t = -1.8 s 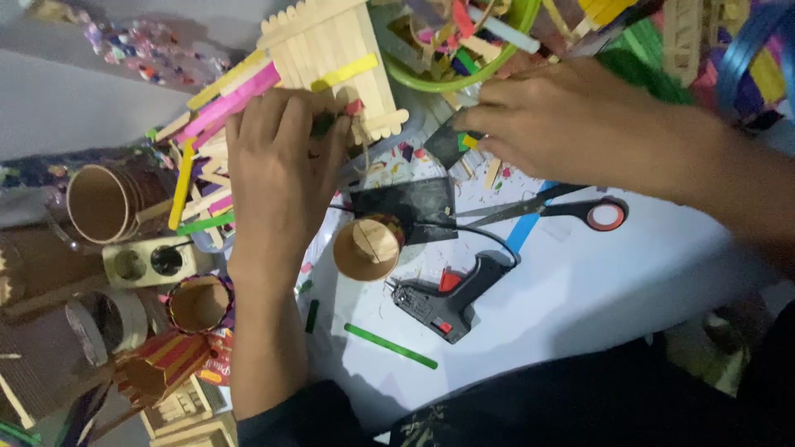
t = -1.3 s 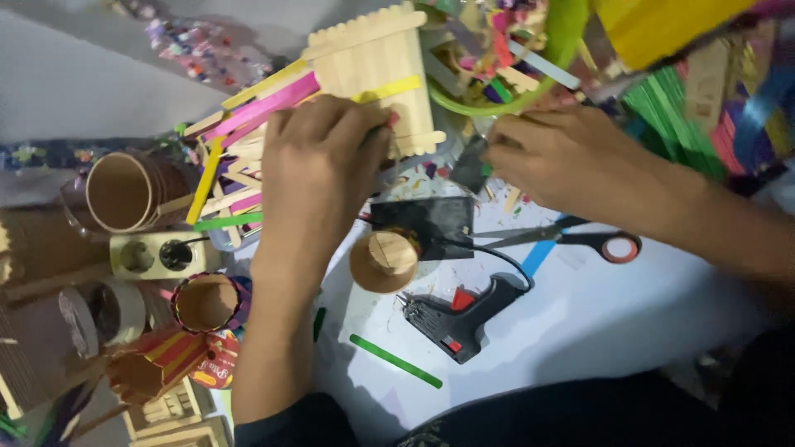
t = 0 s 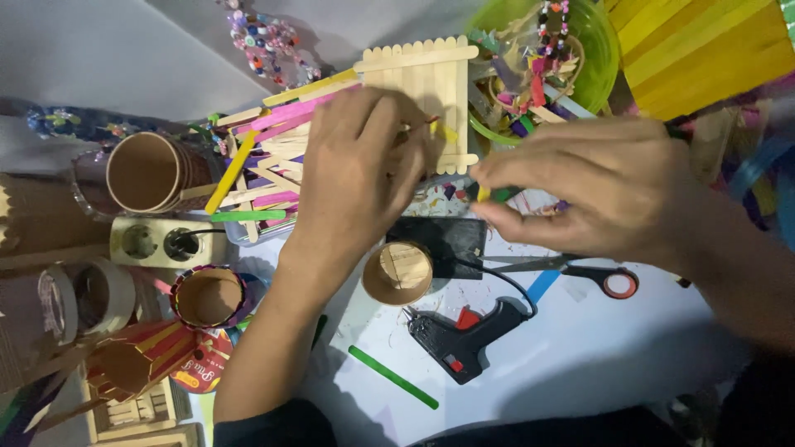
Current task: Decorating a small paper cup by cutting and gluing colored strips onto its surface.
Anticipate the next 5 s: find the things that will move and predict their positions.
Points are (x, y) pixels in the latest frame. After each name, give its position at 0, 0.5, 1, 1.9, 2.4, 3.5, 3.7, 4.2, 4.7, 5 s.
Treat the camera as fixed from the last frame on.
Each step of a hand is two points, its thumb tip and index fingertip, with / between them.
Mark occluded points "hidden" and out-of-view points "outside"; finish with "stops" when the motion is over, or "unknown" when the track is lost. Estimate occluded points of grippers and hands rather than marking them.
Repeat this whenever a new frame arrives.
red craft stick: (431, 119) (461, 215) (480, 236) (491, 237) (498, 233) (493, 224) (489, 222) (504, 216) (506, 215) (526, 208)
small yellow stick piece: (483, 192) (481, 196) (480, 200) (494, 207) (496, 205) (489, 187) stops
short yellow stick: (443, 130) (430, 118) stops
left hand: (418, 132)/(410, 134) (469, 187)/(478, 176) (467, 212)/(463, 197) (481, 223)/(477, 205) (483, 225)/(479, 200) (480, 206)/(477, 190) (474, 205)/(468, 188) (481, 202)/(472, 187) (479, 203)/(478, 181) (482, 202)/(468, 190)
right hand: (475, 208)/(489, 178) (472, 194)/(478, 169) (488, 208)/(484, 176) (494, 218)/(497, 189) (503, 205)/(498, 187) (490, 189)/(496, 174) (497, 181)/(486, 169) (492, 189)/(489, 168) (491, 194)/(502, 166) (493, 184)/(495, 172)

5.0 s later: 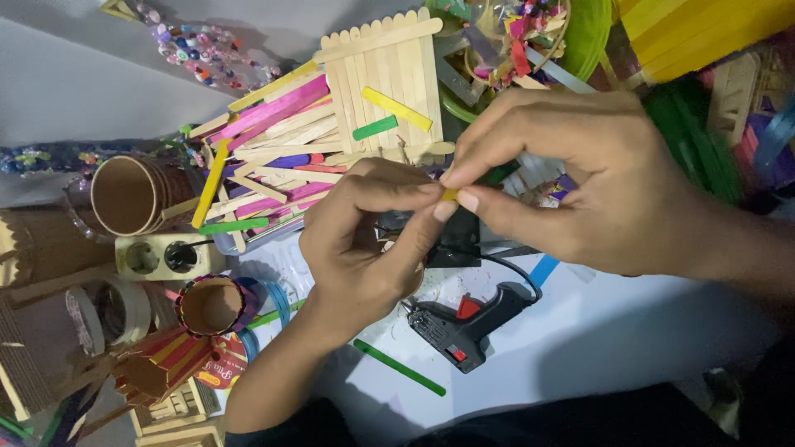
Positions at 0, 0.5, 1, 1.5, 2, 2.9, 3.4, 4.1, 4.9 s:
black and red scissors: (522, 251) (522, 251) (522, 251) (522, 251) (522, 251) (406, 223) (409, 205) (429, 191) (424, 199)
red craft stick: (495, 210) (532, 194) (510, 189) (496, 192) (475, 181) (267, 74) (433, 125) (451, 131) (445, 136)
small yellow stick piece: (450, 195) (464, 210) (455, 202) (446, 207) (426, 197) (249, 122) (387, 157) (411, 158) (410, 158)
left hand: (448, 206)/(428, 196) (459, 222)/(450, 204) (446, 216)/(433, 204) (433, 223)/(425, 217) (418, 208)/(402, 200) (236, 139)/(232, 119) (380, 169)/(372, 155) (402, 179)/(396, 158) (398, 169)/(400, 155)
right hand: (455, 187)/(454, 176) (475, 209)/(470, 196) (459, 198)/(457, 186) (538, 210)/(508, 116) (651, 245)/(572, 224) (465, 298)/(429, 188) (454, 272)/(410, 182) (462, 266)/(433, 202) (445, 266)/(414, 195)

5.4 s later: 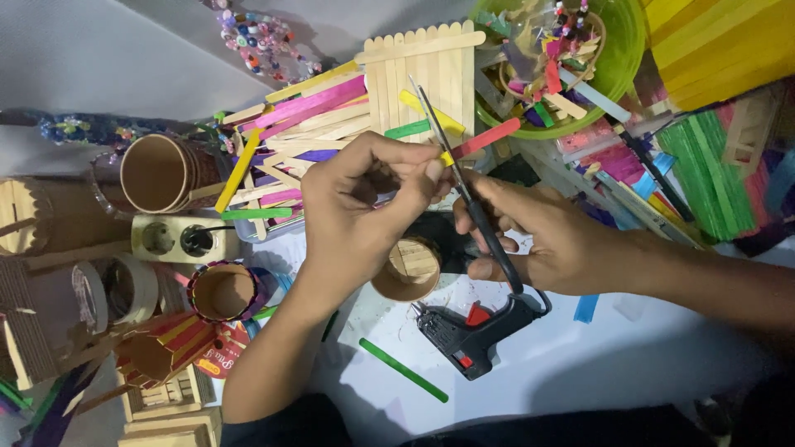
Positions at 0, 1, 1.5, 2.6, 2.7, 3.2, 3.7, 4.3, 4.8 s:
black and red scissors: (466, 192) (464, 197) (467, 212) (638, 126) (673, 109) (638, 249) (600, 254) (649, 300) (649, 300)
red craft stick: (486, 139) (486, 153) (491, 177) (501, 231) (501, 231) (501, 231) (501, 231) (501, 231) hidden
small yellow stick piece: (447, 159) (453, 165) (459, 185) (464, 202) (465, 203) (462, 202) (478, 214) (448, 192) hidden
left hand: (432, 168)/(433, 151) (443, 170)/(442, 166) (447, 187)/(450, 186) (458, 214)/(458, 184) (458, 214)/(456, 187) (452, 210)/(446, 181) (467, 222)/(462, 191) (440, 195)/(429, 186) (433, 254)/(437, 246)
right hand: (469, 268)/(442, 187) (459, 270)/(444, 192) (457, 277)/(445, 228) (559, 230)/(583, 125) (578, 241)/(601, 111) (671, 312)/(666, 227) (617, 275)/(616, 240) (490, 227)/(473, 209) (481, 230)/(480, 236)

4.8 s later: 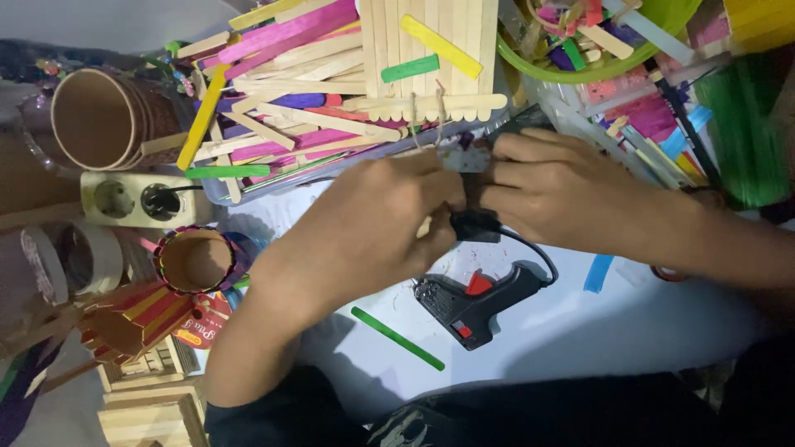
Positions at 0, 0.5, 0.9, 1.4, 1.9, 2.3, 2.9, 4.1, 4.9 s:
left hand: (438, 222)/(443, 213) (445, 209)/(432, 218) (451, 211)/(431, 222) (448, 213)/(436, 215) (450, 213)/(436, 219) (449, 211)/(435, 219) (448, 208)/(434, 219) (450, 206)/(424, 220) (451, 202)/(442, 212)
right hand: (490, 193)/(488, 200) (483, 189)/(501, 198) (483, 181)/(497, 189) (481, 184)/(501, 195) (493, 186)/(503, 194) (498, 201)/(516, 207) (500, 199)/(516, 206) (572, 145)/(568, 167) (580, 139)/(559, 143)

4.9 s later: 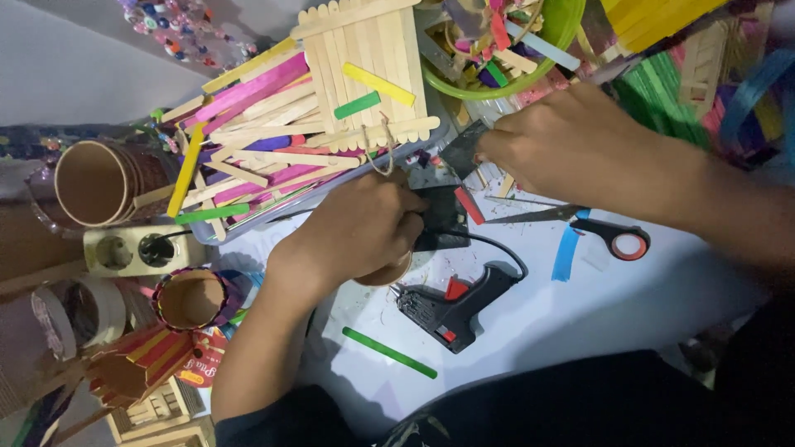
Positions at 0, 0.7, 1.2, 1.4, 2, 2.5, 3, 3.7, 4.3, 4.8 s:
paper cup with colored tiles: (386, 271) (386, 271) (386, 271) (387, 244) (374, 255) (391, 257) (400, 266) (417, 285) (455, 261) (499, 206)
small yellow stick piece: hidden (454, 223) (468, 193) (473, 183) (486, 155) (489, 153) (490, 154) (490, 154) hidden hidden
left hand: (415, 217)/(411, 227) (439, 219)/(446, 215) (427, 233)/(405, 232) (419, 242)/(371, 249) (388, 258)/(367, 268) (373, 280)/(371, 272) (366, 275)/(384, 268) (380, 279)/(389, 276) (389, 256)/(399, 249) (465, 248)/(446, 166)
right hand: (522, 147)/(505, 153) (493, 227)/(492, 201) (538, 180)/(491, 194) (548, 167)/(514, 166) (499, 160)/(494, 141) (509, 152)/(500, 140) (500, 146)/(507, 147) (520, 147)/(502, 140) (535, 201)/(483, 150) (479, 224)/(454, 176)

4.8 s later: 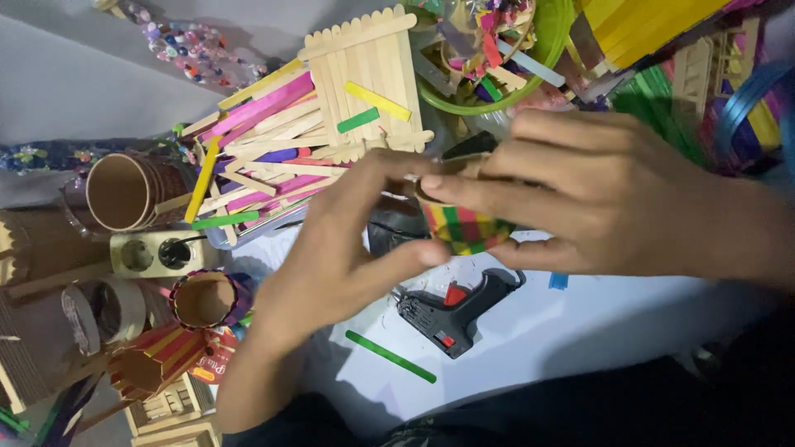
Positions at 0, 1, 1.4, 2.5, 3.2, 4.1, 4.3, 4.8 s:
paper cup with colored tiles: (466, 214) (437, 184) (412, 183) (363, 181) (439, 194) (392, 220) (388, 242) (394, 253)
black hot glue gun: (451, 312) (451, 312) (451, 312) (563, 240) (563, 226) (554, 253) (561, 254) (552, 259)
left hand: (445, 252)/(434, 176) (419, 227)/(406, 174) (397, 222)/(393, 175) (362, 241)/(352, 213) (433, 252)/(438, 234) (375, 236)/(394, 209) (367, 232)/(402, 227) (372, 216)/(410, 217)
right hand: (467, 231)/(440, 186) (483, 194)/(448, 132) (530, 214)/(484, 133) (530, 179)/(496, 249) (483, 273)/(531, 147) (542, 327)/(511, 201) (567, 317)/(513, 203) (546, 321)/(525, 208)

